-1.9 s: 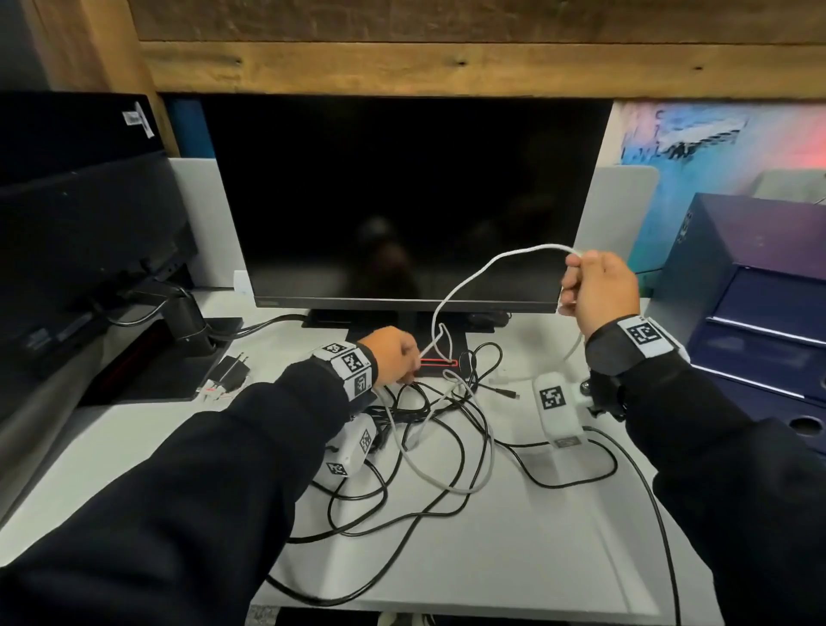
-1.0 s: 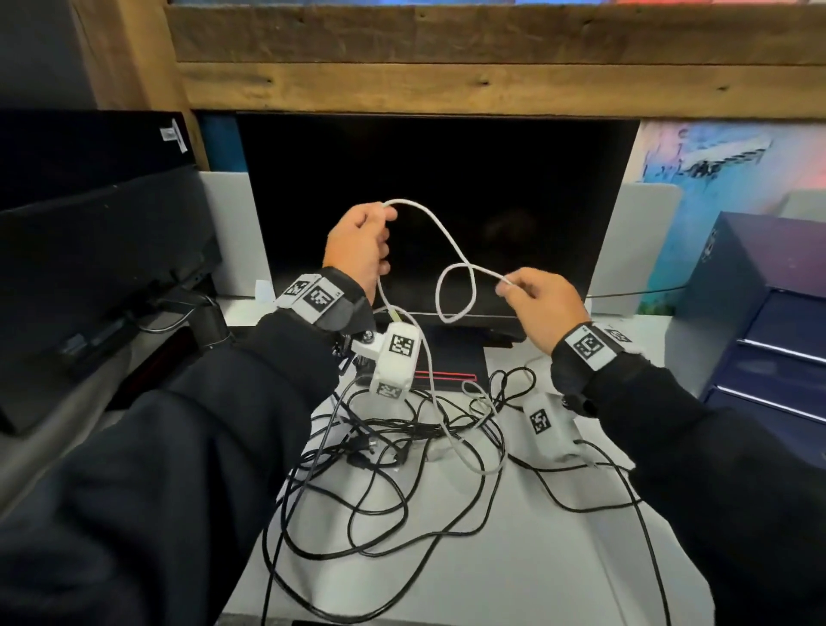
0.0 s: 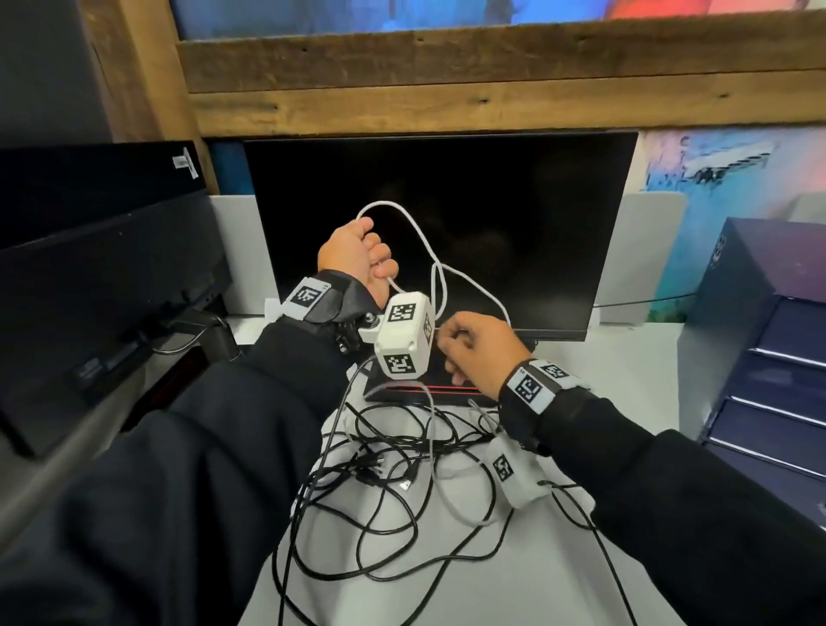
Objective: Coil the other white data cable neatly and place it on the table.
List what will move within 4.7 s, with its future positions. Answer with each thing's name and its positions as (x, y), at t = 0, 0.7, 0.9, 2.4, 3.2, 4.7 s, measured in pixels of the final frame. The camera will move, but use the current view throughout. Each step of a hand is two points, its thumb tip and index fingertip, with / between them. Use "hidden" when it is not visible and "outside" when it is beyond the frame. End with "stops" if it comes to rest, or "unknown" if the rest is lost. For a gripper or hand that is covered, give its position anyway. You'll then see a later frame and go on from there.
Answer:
white data cable: (436, 265) (421, 356) (422, 377) (432, 419) (463, 410) (409, 422)
left hand: (366, 233)/(374, 225) (346, 320)/(361, 321) (353, 356)/(367, 358) (411, 375)/(421, 358) (441, 420)/(438, 449) (384, 372)/(397, 370)
right hand: (443, 336)/(439, 342) (455, 423)/(462, 418) (481, 413)/(474, 427) (455, 491)/(439, 474) (483, 414)/(498, 411) (451, 489)/(431, 475)

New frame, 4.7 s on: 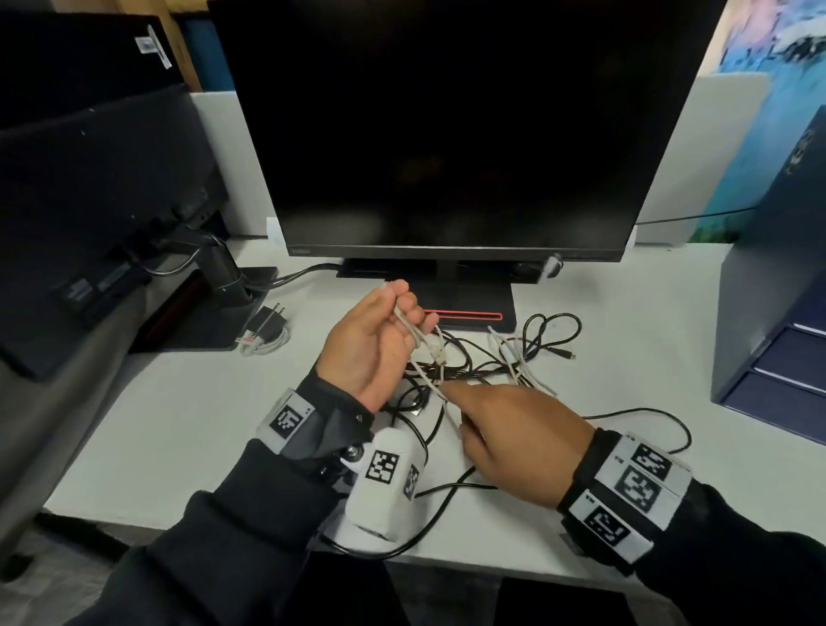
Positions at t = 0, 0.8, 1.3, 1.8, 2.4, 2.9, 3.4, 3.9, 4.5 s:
white data cable: (419, 348) (478, 354) (438, 306) (433, 309) (451, 323) (472, 362) (421, 304) (431, 351) (483, 365)
left hand: (392, 294)/(407, 292) (468, 350)/(494, 386) (406, 292)/(406, 308) (392, 274)/(401, 274) (453, 329)/(471, 338) (475, 369)/(450, 386) (385, 291)/(374, 306) (422, 306)/(441, 304) (474, 346)/(465, 386)
right hand: (464, 417)/(443, 403) (499, 340)/(507, 311) (526, 315)/(528, 326) (478, 374)/(473, 382) (475, 397)/(446, 381) (487, 355)/(485, 348) (494, 374)/(479, 358) (454, 420)/(468, 430) (502, 337)/(504, 345)

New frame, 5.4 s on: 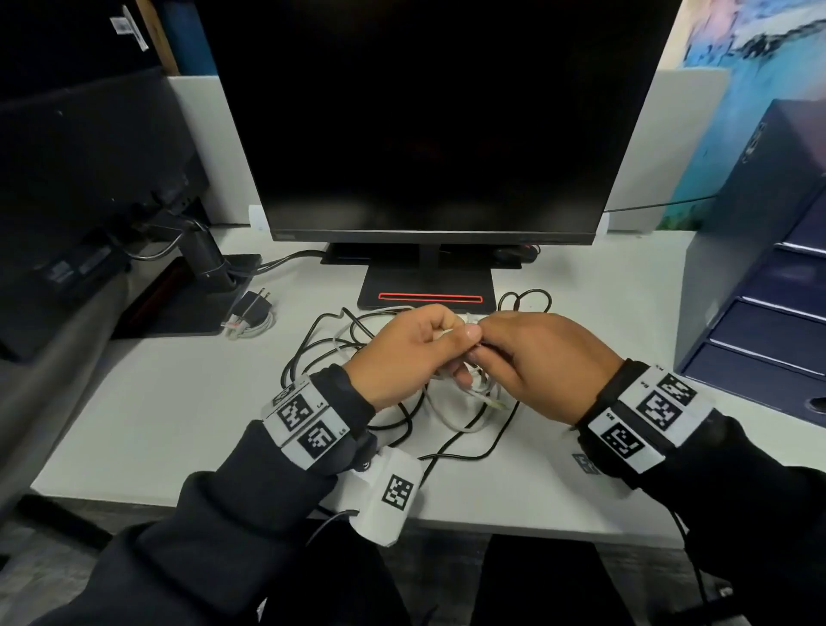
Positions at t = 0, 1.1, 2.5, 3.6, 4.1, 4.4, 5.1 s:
white data cable: (470, 351) (444, 334) (435, 332) (451, 318) (456, 310) (464, 312) (361, 299)
left hand: (473, 328)/(465, 347) (447, 281)/(435, 312) (422, 280)/(429, 300) (429, 304)/(443, 314) (432, 321)/(443, 313) (435, 323)/(446, 316) (343, 316)/(341, 309)
right hand: (469, 347)/(481, 358) (475, 326)/(474, 335) (474, 338)/(462, 327) (471, 334)/(463, 323) (484, 313)/(480, 316) (497, 315)/(500, 313) (432, 300)/(440, 269)

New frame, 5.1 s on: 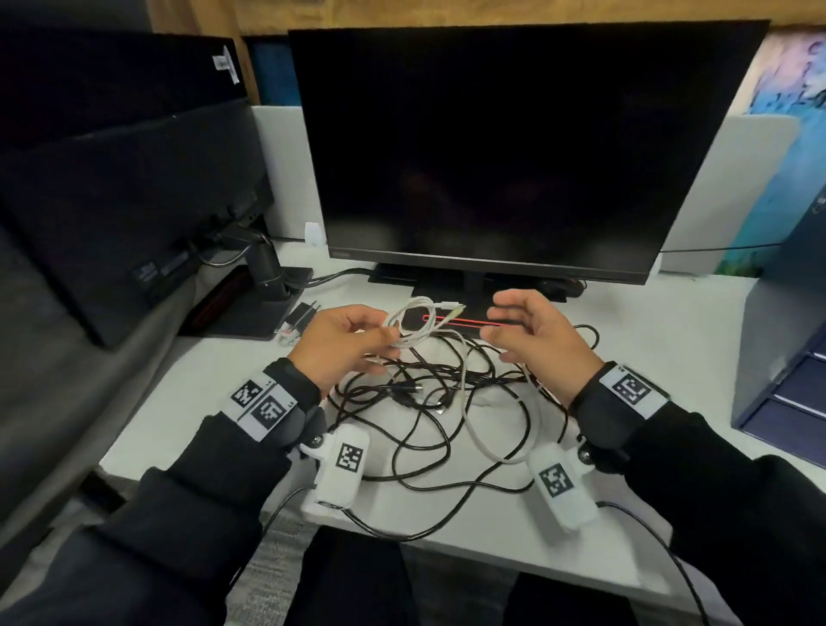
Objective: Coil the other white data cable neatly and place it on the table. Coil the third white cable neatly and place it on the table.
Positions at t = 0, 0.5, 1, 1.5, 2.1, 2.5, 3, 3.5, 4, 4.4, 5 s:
white data cable: (417, 320) (299, 309) (274, 372) stops
white data cable: (488, 445) (488, 445) (488, 445) (488, 445) (488, 445) (478, 387) (508, 291) (550, 207) (569, 180) (514, 204) (526, 311)
left hand: (394, 334)/(391, 328) (289, 334)/(278, 327) (267, 396)/(256, 386) (269, 394)/(253, 374) (417, 326)/(405, 330) (460, 330)/(456, 335) (473, 297)/(475, 308) (444, 249)/(446, 257) (397, 284)/(403, 299) (459, 240)/(474, 252) (501, 319)/(507, 347)
right hand: (482, 328)/(492, 298) (326, 304)/(323, 286) (294, 360)/(279, 354) (311, 356)/(288, 341) (488, 318)/(481, 317) (493, 439)/(505, 432) (521, 292)/(525, 303) (634, 175)/(633, 189) (718, 149)/(707, 158) (578, 281)/(592, 237) (547, 297)/(537, 295)

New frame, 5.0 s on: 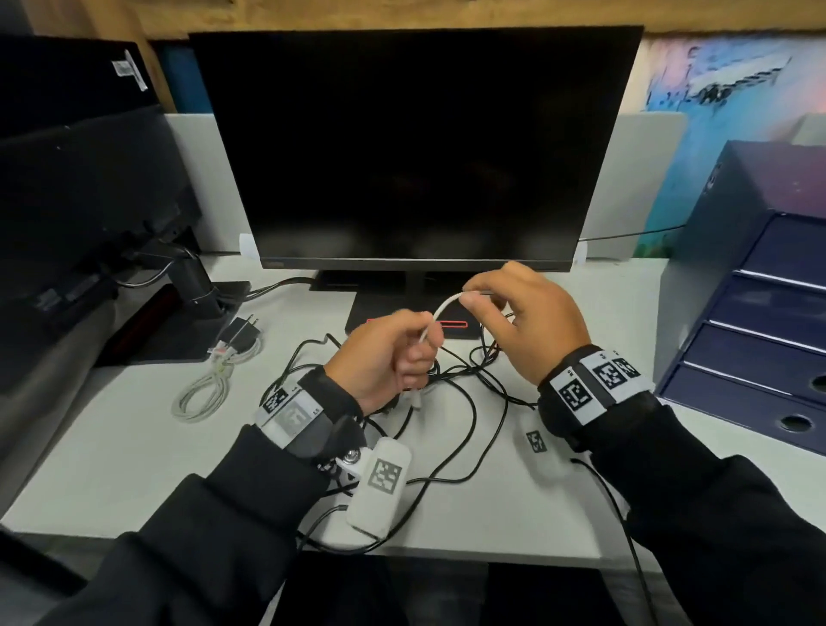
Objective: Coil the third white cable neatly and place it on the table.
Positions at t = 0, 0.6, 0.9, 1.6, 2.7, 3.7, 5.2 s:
white data cable: (445, 305) (387, 322) (393, 329) (400, 312) (395, 316) (368, 309) (369, 314)
left hand: (431, 316)/(439, 342) (361, 288)/(375, 279) (387, 308)/(407, 310) (392, 310)/(395, 331) (390, 303)/(411, 307) (352, 279)/(366, 267) (341, 275)/(357, 269)
right hand: (472, 290)/(464, 288) (409, 372)/(417, 385) (411, 354)/(420, 368) (429, 279)/(418, 274) (403, 308)/(411, 311) (396, 349)/(417, 364) (388, 363)/(400, 377)

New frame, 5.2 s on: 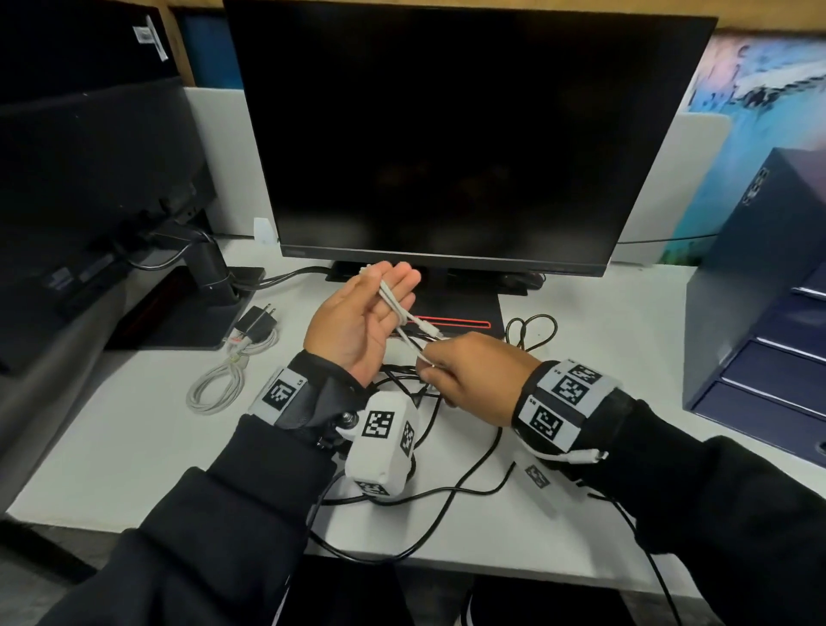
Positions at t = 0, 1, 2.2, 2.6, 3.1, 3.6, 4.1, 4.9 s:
white data cable: (400, 312) (423, 313) (431, 334) (432, 327) (413, 307) (423, 315) (406, 297) (386, 293)
left hand: (374, 270)/(390, 264) (413, 290)/(429, 324) (421, 280)/(415, 307) (423, 279)/(429, 315) (390, 259)/(373, 291) (401, 267)/(394, 306) (384, 257)/(384, 294) (359, 244)/(355, 281)
right hand: (419, 366)/(430, 381) (442, 275)/(438, 276) (430, 300)/(433, 330) (436, 299)/(441, 327) (440, 333)/(442, 335) (442, 304)/(430, 311) (413, 310)/(409, 304) (428, 290)/(425, 299)

